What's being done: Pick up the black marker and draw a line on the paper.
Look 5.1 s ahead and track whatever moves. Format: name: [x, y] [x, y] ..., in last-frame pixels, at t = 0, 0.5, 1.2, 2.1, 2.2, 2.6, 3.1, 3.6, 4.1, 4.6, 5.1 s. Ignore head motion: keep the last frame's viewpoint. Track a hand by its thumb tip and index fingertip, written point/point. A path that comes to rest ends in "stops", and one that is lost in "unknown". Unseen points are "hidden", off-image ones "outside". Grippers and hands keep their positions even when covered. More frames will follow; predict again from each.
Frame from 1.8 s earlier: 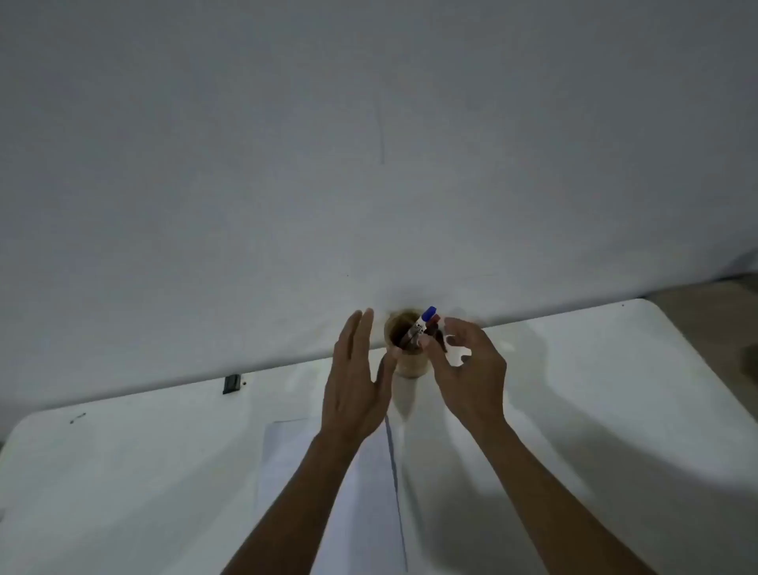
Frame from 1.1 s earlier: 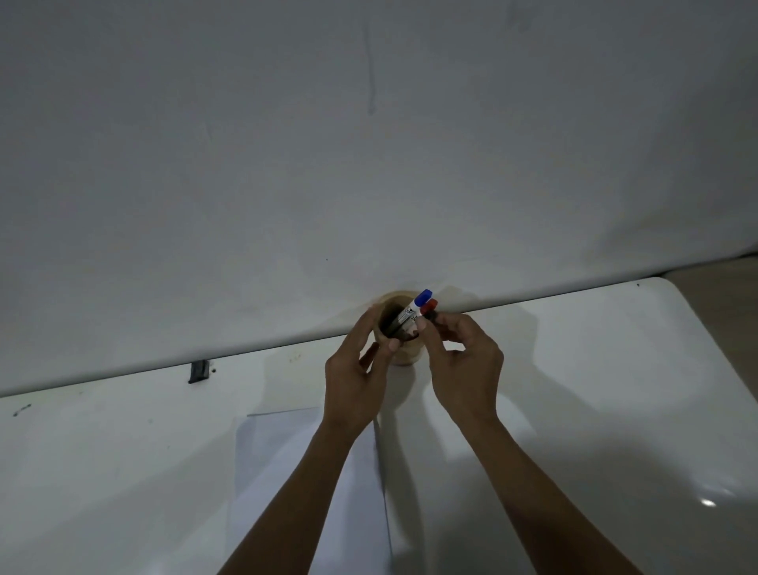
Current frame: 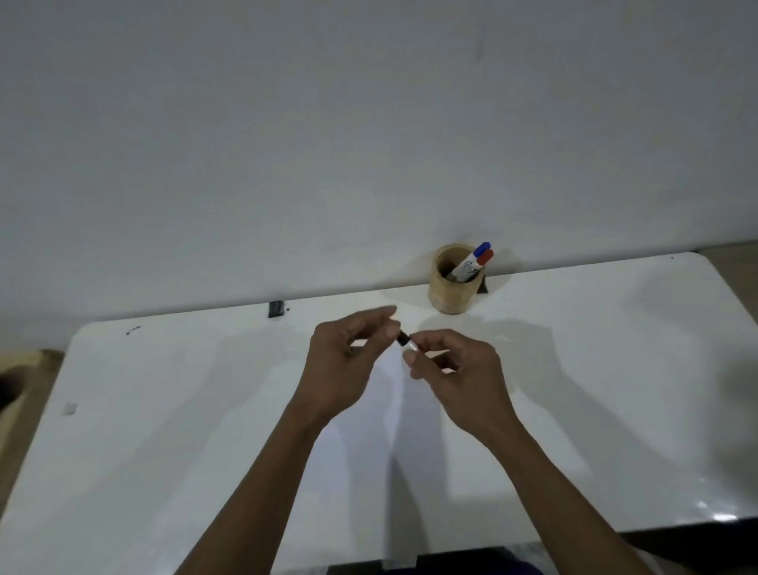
black marker: [413, 349] [404, 369] [417, 353] [419, 346] [414, 337] [402, 333] [401, 335] [403, 338] [413, 319] [407, 340] [385, 346]
black marker cap: [403, 339] [346, 380] [310, 345] [306, 335] [306, 335] [306, 335] [306, 335] [306, 335] [306, 335] [305, 335] [326, 344]
left hand: [390, 328]/[393, 311] [349, 388]/[352, 381] [312, 344]/[308, 346] [347, 369]/[338, 345] [363, 381]/[357, 356] [363, 392]/[355, 360] [363, 392]/[354, 360] [362, 392]/[354, 359] [332, 362]/[315, 337] [306, 339]/[307, 340] [319, 347]/[333, 345]
right hand: [409, 352]/[410, 343] [409, 371]/[419, 357] [398, 345]/[393, 351] [387, 342]/[397, 338] [383, 339]/[392, 333] [373, 331]/[382, 333] [373, 333]/[382, 335] [373, 337]/[383, 339] [382, 321]/[393, 313] [390, 338]/[396, 334] [378, 336]/[374, 340]

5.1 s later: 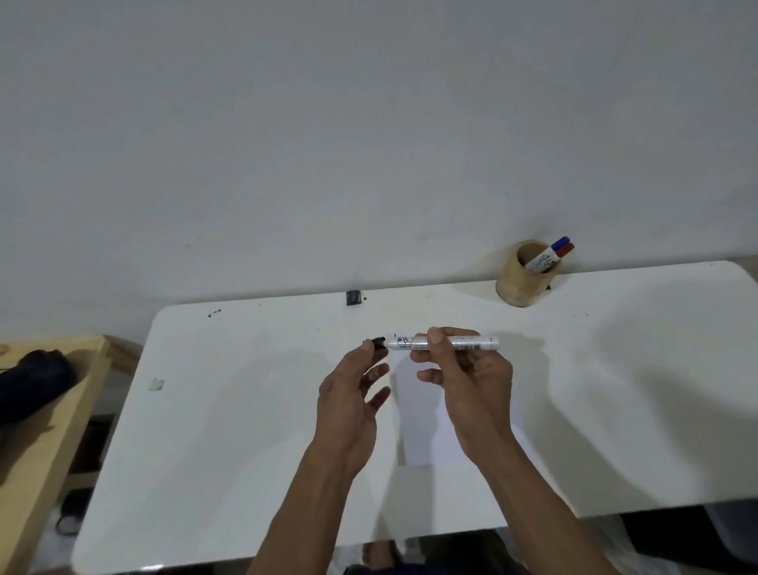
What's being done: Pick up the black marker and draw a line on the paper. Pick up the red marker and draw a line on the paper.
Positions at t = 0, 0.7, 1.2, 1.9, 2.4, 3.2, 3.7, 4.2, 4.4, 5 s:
black marker: [438, 343] [537, 294] [532, 306] [550, 244] [547, 256] stops
red marker: [553, 258] [553, 258] [553, 258] [553, 258] [553, 258] [640, 226] [488, 329] [450, 378] [450, 375] [480, 330]
black marker cap: [378, 343] [485, 287] [538, 275] [571, 226] [562, 244] stops
red marker cap: [566, 249] [566, 249] [566, 249] hidden hidden [663, 192] [482, 325] [394, 377] [398, 385] [366, 352]
left hand: [371, 346]/[385, 343] [486, 286]/[489, 288] [537, 286]/[519, 270] [560, 271]/[555, 230] [559, 268]/[549, 231] [526, 290]/[497, 250] [479, 307]/[485, 314] [392, 380]/[398, 374] [396, 385]/[399, 388] [366, 353]/[361, 354]
right hand: [435, 332]/[430, 336] [572, 290]/[580, 285] [527, 311]/[537, 261] [569, 225]/[576, 215] [564, 241]/[580, 237] [648, 193]/[657, 197] [471, 345]/[490, 327] [448, 381]/[465, 357] [438, 373]/[435, 369] [463, 326]/[456, 327]

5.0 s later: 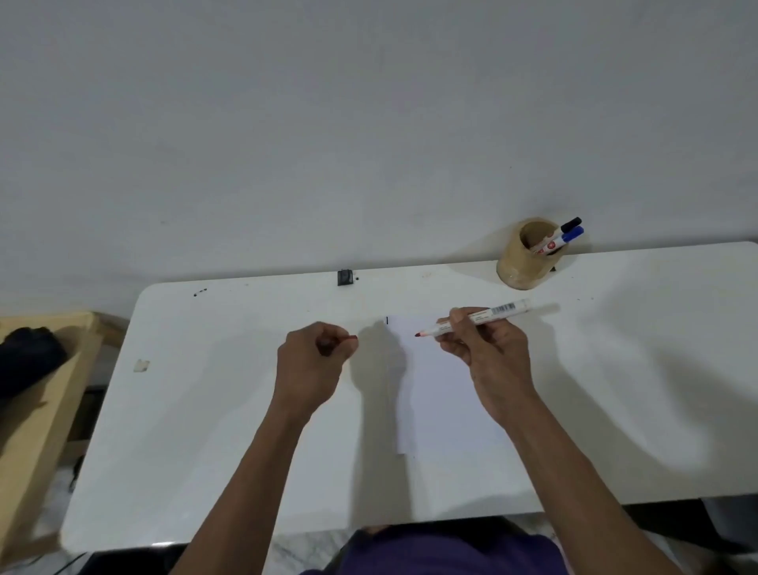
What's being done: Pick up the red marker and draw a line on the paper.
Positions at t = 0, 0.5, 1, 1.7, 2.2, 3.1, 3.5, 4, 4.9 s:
red marker: [474, 319] [471, 320] [447, 320] [431, 319] [431, 321] [440, 307] [457, 300] [451, 315] [456, 377]
red marker cap: [353, 339] [347, 323] [344, 322] [344, 322] [344, 322] [344, 322] [344, 322] [359, 328] [389, 371]
left hand: [353, 340]/[348, 341] [344, 325]/[339, 327] [395, 373]/[385, 347] [397, 380]/[384, 347] [397, 378]/[383, 346] [398, 380]/[384, 348] [356, 327]/[337, 311] [353, 322]/[357, 324] [383, 370]/[402, 369]
right hand: [456, 314]/[448, 316] [449, 315]/[447, 320] [418, 322]/[428, 315] [404, 315]/[415, 317] [403, 318]/[414, 321] [411, 308]/[426, 303] [430, 305]/[440, 294] [434, 311]/[437, 308] [432, 376]/[433, 370]

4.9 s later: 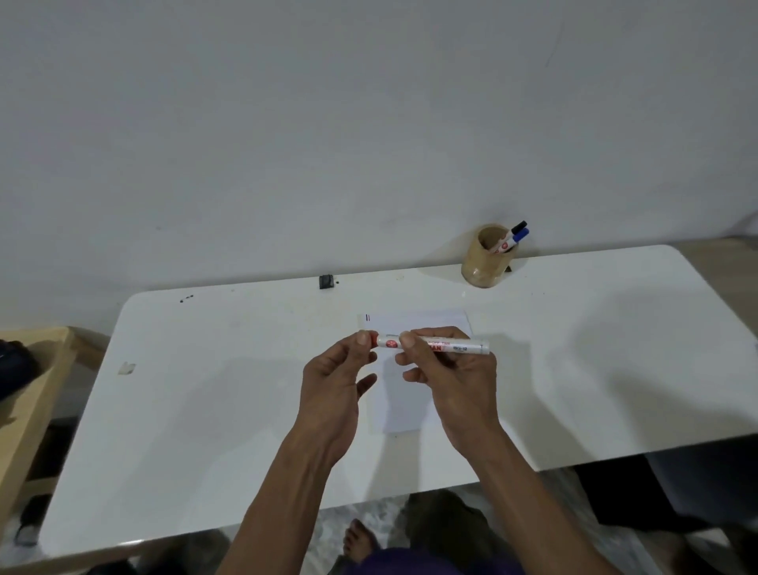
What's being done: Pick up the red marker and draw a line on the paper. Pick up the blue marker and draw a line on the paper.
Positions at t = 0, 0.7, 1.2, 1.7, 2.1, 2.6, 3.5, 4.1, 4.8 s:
red marker: [429, 344] [519, 271] [535, 204] [504, 236] stops
blue marker: [512, 242] [512, 242] [512, 242] [512, 242] [512, 242] [543, 221] [435, 328] [414, 347] [431, 320]
red marker cap: [372, 339] [530, 235] [564, 182] [538, 211] [520, 230] stops
blue marker cap: [521, 235] [521, 235] [521, 235] [521, 235] [521, 235] [566, 206] [429, 328] [366, 359] [315, 324]
left hand: [366, 335]/[383, 339] [494, 243]/[484, 240] [514, 252]/[473, 225] [503, 256]/[483, 225] [504, 254]/[481, 227] [506, 253]/[482, 228] [418, 316]/[425, 320] [360, 357]/[366, 362] [318, 326]/[316, 326]
right hand: [409, 337]/[409, 334] [517, 274]/[535, 220] [556, 185]/[569, 174] [519, 211]/[513, 222] [519, 229]/[530, 234] [560, 200]/[562, 208] [415, 348]/[436, 317] [399, 342]/[397, 344] [412, 315]/[410, 320]

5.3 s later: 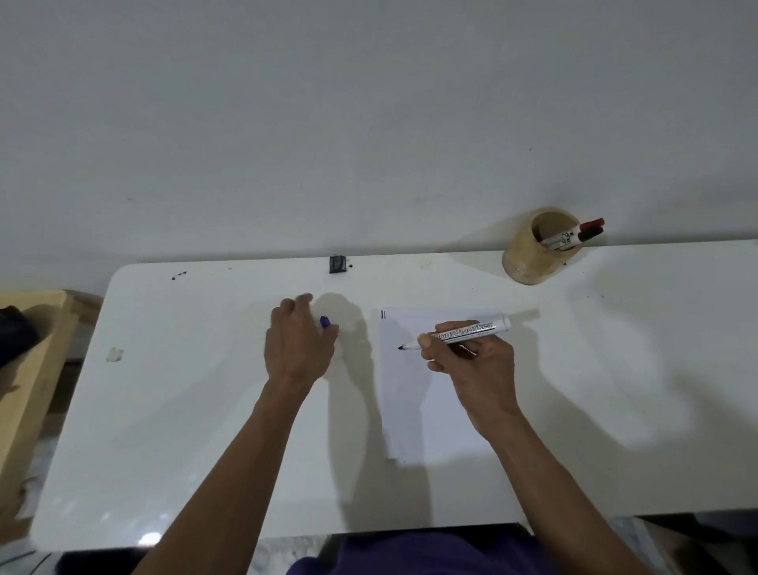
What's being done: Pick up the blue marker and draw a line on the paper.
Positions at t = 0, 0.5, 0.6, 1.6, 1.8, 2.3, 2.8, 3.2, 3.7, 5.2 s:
blue marker: [456, 336] [442, 310] [439, 309] [431, 312] [431, 314] [433, 315] [453, 285] [455, 312] [416, 352] [627, 270]
blue marker cap: [324, 321] [324, 321] [324, 321] [324, 321] [324, 321] [324, 321] [325, 323] [325, 325] [333, 351] [644, 228]
left hand: [329, 324]/[309, 303] [387, 367]/[381, 338] [387, 367]/[379, 338] [389, 366]/[379, 334] [389, 367]/[379, 335] [389, 367]/[379, 335] [354, 340]/[339, 314] [321, 330]/[319, 321] [322, 351]/[339, 352] [563, 241]/[539, 232]
right hand: [425, 340]/[436, 336] [413, 314]/[424, 313] [409, 313]/[421, 314] [402, 314]/[415, 318] [403, 316]/[415, 320] [403, 318]/[415, 322] [419, 292]/[435, 282] [421, 318]/[437, 307] [391, 342]/[395, 344] [600, 279]/[667, 204]

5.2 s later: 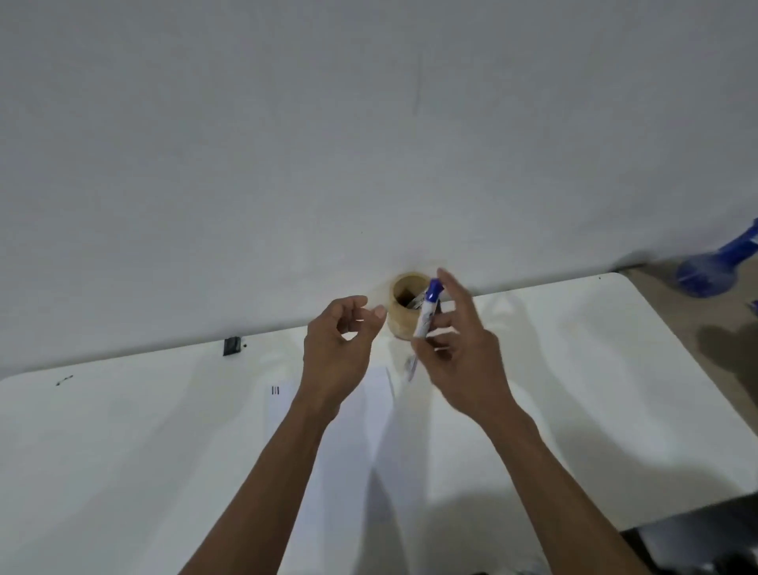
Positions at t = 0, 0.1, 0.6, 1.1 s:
blue marker: [423, 326] [444, 290] [429, 272] [418, 288]
blue marker cap: [434, 289] [467, 257] [448, 256] [427, 279]
left hand: [382, 307]/[370, 299] [396, 309]/[374, 294] [428, 306]/[396, 275] [422, 309]/[397, 278]
right hand: [419, 334]/[438, 271] [440, 296]/[476, 240] [441, 255]/[451, 252] [433, 266]/[437, 276]

